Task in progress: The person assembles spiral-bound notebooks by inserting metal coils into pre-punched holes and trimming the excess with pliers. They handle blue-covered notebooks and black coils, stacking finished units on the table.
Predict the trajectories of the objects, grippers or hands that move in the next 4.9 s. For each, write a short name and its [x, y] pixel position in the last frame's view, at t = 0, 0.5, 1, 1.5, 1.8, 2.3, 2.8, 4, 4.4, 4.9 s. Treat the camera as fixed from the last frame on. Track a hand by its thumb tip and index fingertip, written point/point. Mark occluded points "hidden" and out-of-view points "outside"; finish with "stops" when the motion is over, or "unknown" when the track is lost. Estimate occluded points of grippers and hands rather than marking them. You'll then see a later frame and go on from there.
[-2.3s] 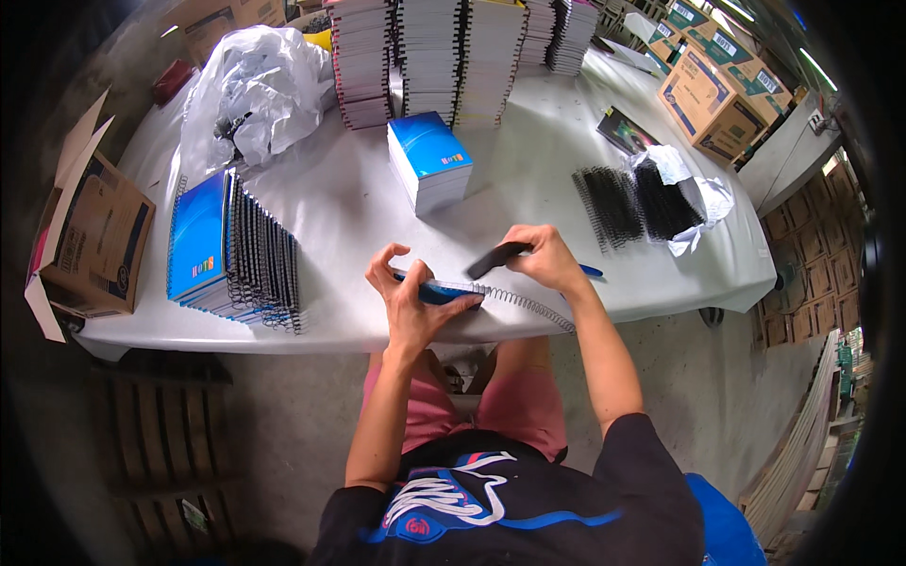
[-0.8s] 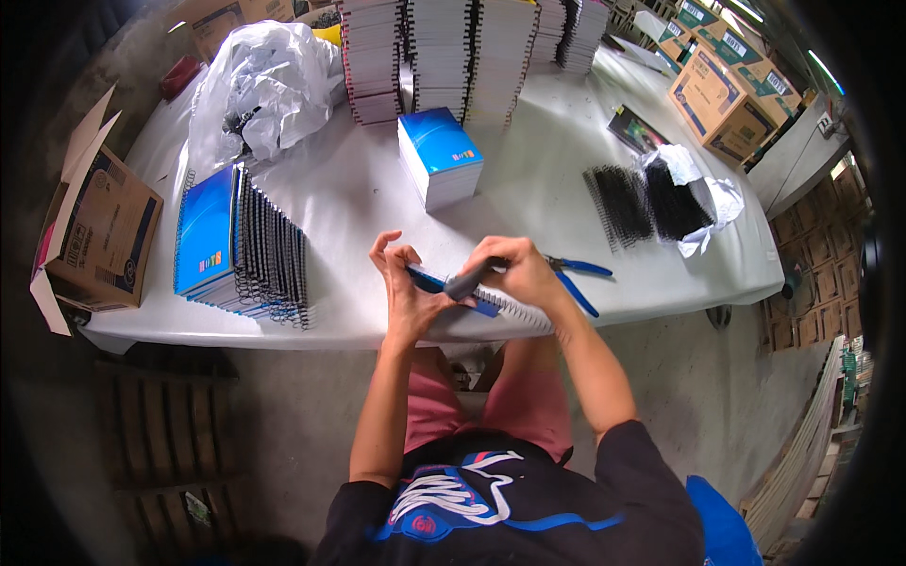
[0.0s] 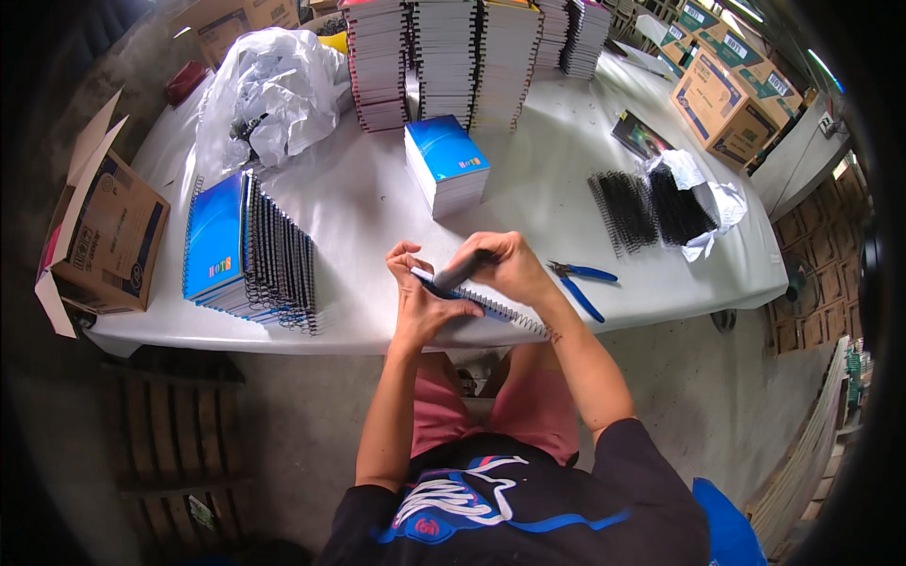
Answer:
blue-covered notebook: [460, 299] [468, 298] [444, 267] [436, 263] [427, 252] [430, 255] [267, 211] [217, 229] stops
blue-covered notebook: [447, 147] [447, 147] [447, 147] [447, 147] [447, 147] [447, 147] [447, 147] [447, 147] [446, 148] [452, 242]
black rubber pad: [463, 269] [466, 249] [506, 241] stops
blue-handled pliers: [578, 282] [578, 282] [571, 283] [468, 309] [472, 342] [582, 279] stops
black spiral coil: [494, 307] [481, 292] [459, 258] [453, 247] [448, 242] [439, 221] [238, 205] [250, 223] hidden hidden
left hand: [486, 310]/[414, 261] [476, 299]/[421, 262] [443, 275]/[381, 241] [437, 280]/[353, 257] [432, 279]/[377, 274] [365, 270]/[349, 244] [205, 327]/[166, 314] [184, 342]/[165, 309] [360, 299]/[352, 279] [368, 231]/[368, 217]
right hand: [469, 277]/[454, 266] [488, 249]/[478, 231] [562, 298]/[567, 268] [458, 328]/[451, 289] [485, 321]/[449, 308] [529, 278]/[544, 246] [302, 151]/[303, 121] [319, 132]/[342, 99] [441, 148]/[462, 145] [429, 255]/[455, 213]

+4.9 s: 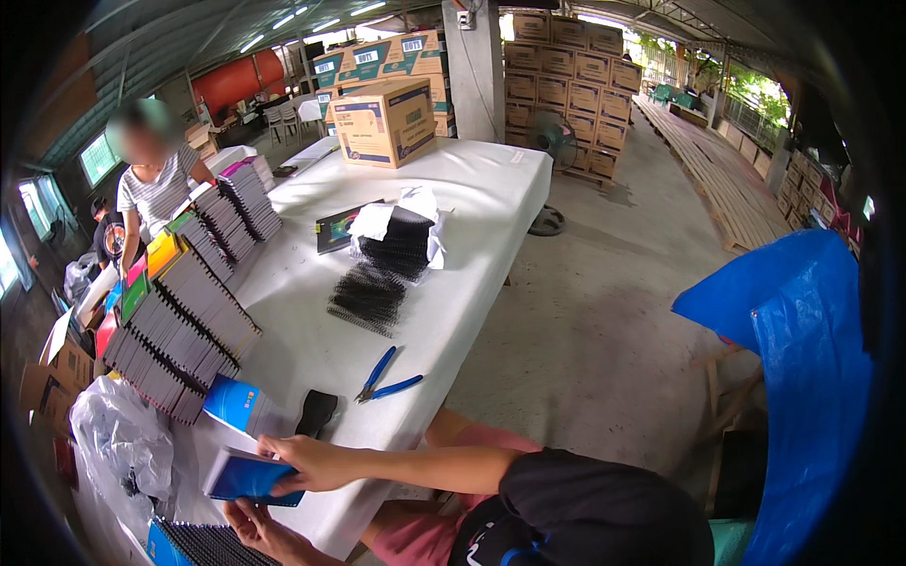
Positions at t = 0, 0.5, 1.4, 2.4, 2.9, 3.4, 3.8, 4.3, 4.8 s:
blue-covered notebook: [255, 478] [306, 472] [322, 463] [314, 469] [315, 469] [309, 475] stops
black spiral coil: hidden hidden hidden hidden hidden [352, 313] [336, 390] [345, 417] [344, 424]
left hand: [240, 499]/[233, 490] [308, 469]/[289, 460] [320, 450]/[297, 463] [332, 448]/[308, 458] [337, 446]/[312, 454] [345, 441]/[317, 452] stops
right hand: [272, 485]/[257, 449] [742, 503]/[731, 513] [717, 517]/[707, 526] [366, 301]/[366, 296] [355, 330]/[346, 315] [362, 310]/[345, 307] [335, 390]/[317, 391] [344, 429]/[327, 424] [348, 440]/[331, 436]

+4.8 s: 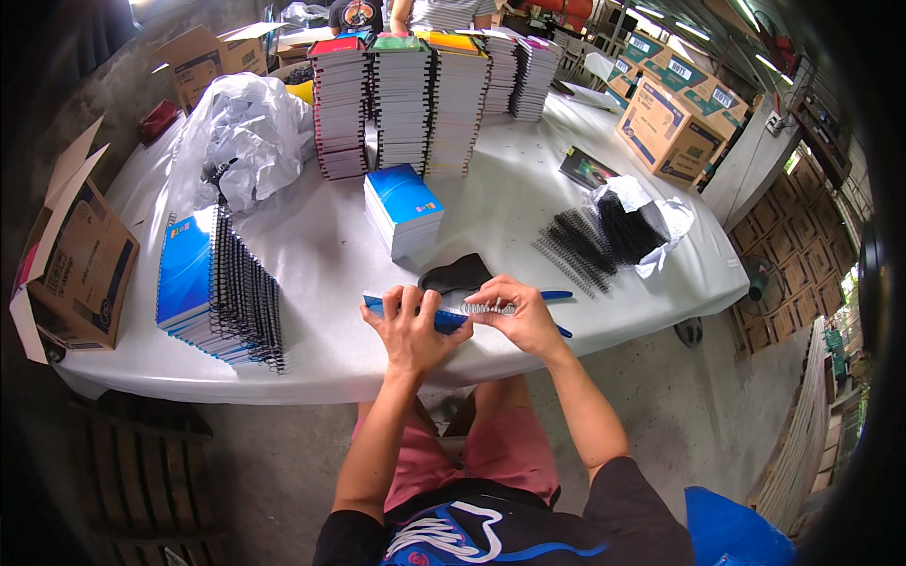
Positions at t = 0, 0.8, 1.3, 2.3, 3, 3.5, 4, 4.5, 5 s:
blue-covered notebook: [419, 313] [418, 314] [422, 312] [421, 331] [425, 329] [440, 331] [444, 330] [413, 319] [389, 302]
black rubber pad: [456, 275] [456, 275] [456, 275] [467, 250] [464, 318] [450, 300] [434, 288] [456, 267] [456, 267]
blue-handled pliers: [552, 306] [552, 306] [552, 306] [552, 306] [552, 306] [552, 306] [552, 306] [542, 316] [437, 350]
black spiral coil: [490, 307] [495, 309] [485, 309] [480, 335] [497, 351] [471, 334] [457, 327] [426, 299] [403, 285]
left hand: [463, 319]/[435, 305] [466, 318]/[436, 303] [469, 317]/[437, 300] [461, 338]/[421, 319] [462, 337]/[424, 315] [461, 334]/[398, 290] [454, 336]/[394, 296] [397, 313]/[343, 287] [395, 327]/[325, 305]
right hand: [476, 321]/[470, 305] [481, 323]/[479, 311] [472, 309]/[472, 296] [480, 279]/[464, 265] [479, 310]/[465, 302] [467, 305]/[452, 295] [449, 295]/[438, 284] [533, 326]/[541, 296] [424, 373]/[421, 333]

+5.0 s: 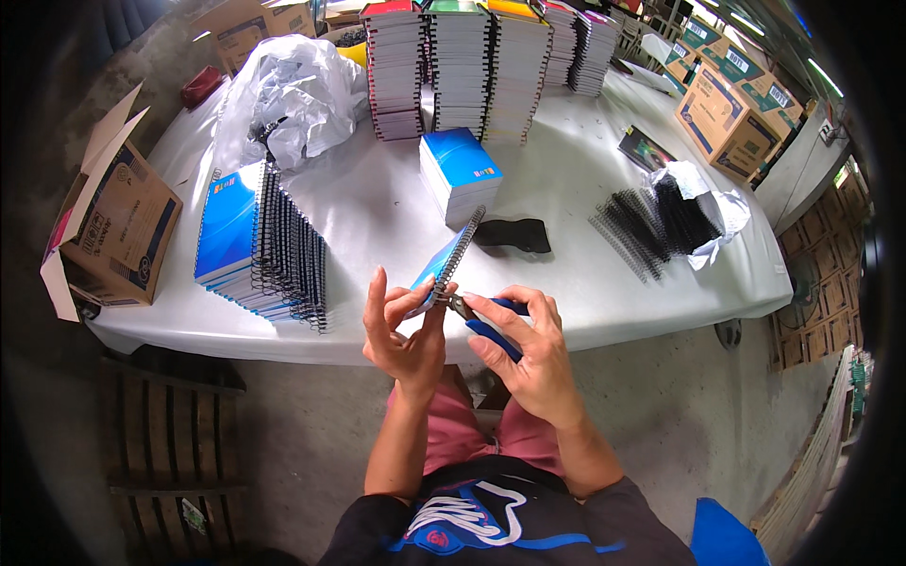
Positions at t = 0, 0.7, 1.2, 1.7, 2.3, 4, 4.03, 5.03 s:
blue-covered notebook: [443, 266] [436, 269] [407, 268] [234, 212] [227, 218] stops
blue-covered notebook: [462, 157] [462, 157] [462, 157] [462, 157] [465, 161] [476, 158] [480, 157] [443, 270]
blue-handled pliers: [490, 320] [502, 320] [591, 277] stops
black spiral coil: [460, 249] [450, 255] [413, 232] [208, 224] [200, 219] stops
left hand: [446, 293]/[375, 265] [431, 282]/[353, 266] [341, 308]/[328, 292] [206, 246]/[202, 237] [184, 282]/[182, 271] [431, 149]/[428, 126] [430, 144]/[426, 124] [428, 266]/[457, 249]
right hand: [472, 343]/[473, 301] [501, 329]/[493, 304] [473, 250]/[471, 202] [258, 169]/[259, 143] [464, 156]/[494, 153] [480, 163]/[487, 151] [481, 162]/[489, 150] [600, 240]/[601, 225]

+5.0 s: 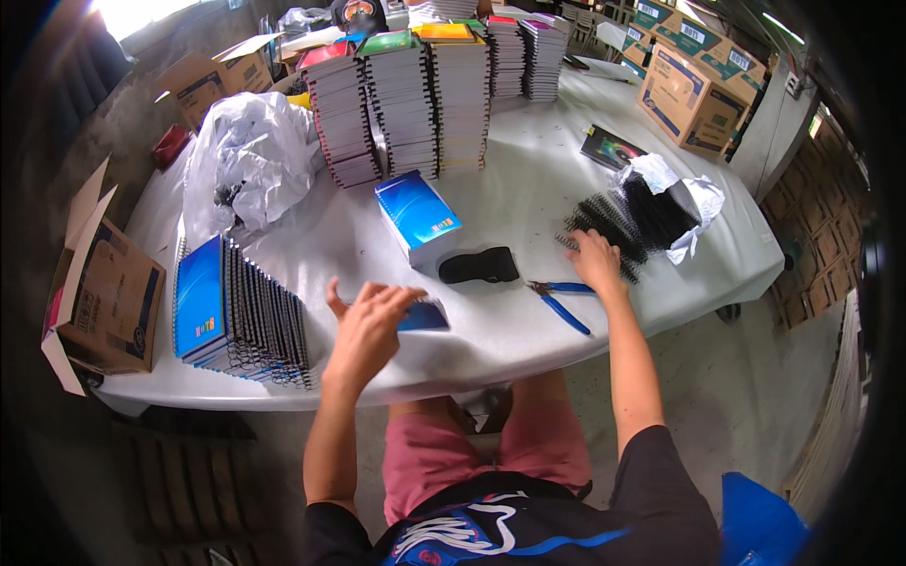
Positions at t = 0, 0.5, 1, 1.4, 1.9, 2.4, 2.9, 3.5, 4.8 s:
blue-covered notebook: [413, 314] [407, 316] [413, 323] [417, 328] [420, 322] [422, 328] [427, 335] [441, 338] [457, 345]
black rubber pad: [478, 266] [478, 266] [478, 266] [478, 266] [478, 266] [465, 270] [482, 317] [487, 312] [425, 309]
black spiral coil: [578, 248] [496, 299] [478, 316] [475, 318] [482, 312] [495, 320] [496, 349] [497, 345] [467, 342]
left hand: [397, 313]/[422, 294] [454, 313]/[423, 304] [462, 321]/[426, 312] [464, 335]/[421, 312] [465, 322]/[424, 311] [465, 338]/[425, 313] [465, 344]/[425, 333] [464, 346]/[421, 325] [467, 352]/[402, 310]
right hand: [572, 254]/[573, 238] [484, 307]/[473, 293] [466, 318]/[461, 311] [468, 324]/[461, 307] [452, 318]/[462, 299] [483, 270]/[475, 262] [489, 317]/[470, 312] [477, 321]/[464, 314] [446, 311]/[435, 302]

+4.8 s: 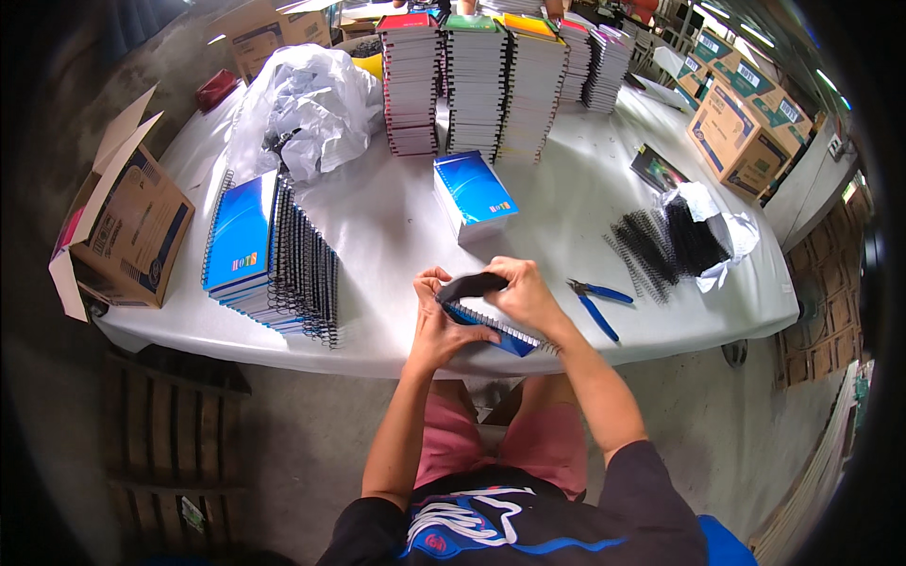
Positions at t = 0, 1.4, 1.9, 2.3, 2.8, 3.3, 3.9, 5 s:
blue-covered notebook: [491, 328] [495, 315] [494, 305] [496, 313] [493, 304] [471, 298] [469, 297] [246, 233]
black rubber pad: [471, 286] [522, 277] [522, 277] [522, 277] [522, 277] [522, 277] [522, 277] hidden
blue-handled pliers: [596, 300] [550, 317] [539, 324] [529, 332] [514, 339] [508, 344] [591, 313] hidden
black spiral coil: [503, 327] [501, 293] [499, 286] [499, 290] [497, 290] [487, 277] [471, 265] [210, 246]
left hand: [500, 337]/[442, 284] [472, 303]/[415, 264] [478, 303]/[423, 263] [472, 306]/[413, 271] [474, 308]/[405, 268] [468, 313]/[420, 275] [431, 289]/[357, 263] [258, 292]/[204, 264]
right hand: [487, 293]/[478, 282] [538, 339]/[556, 289] [527, 344]/[544, 298] [520, 354]/[534, 307] [506, 362]/[512, 316] [504, 365]/[506, 320] [580, 324]/[597, 298] [206, 216]/[166, 219]

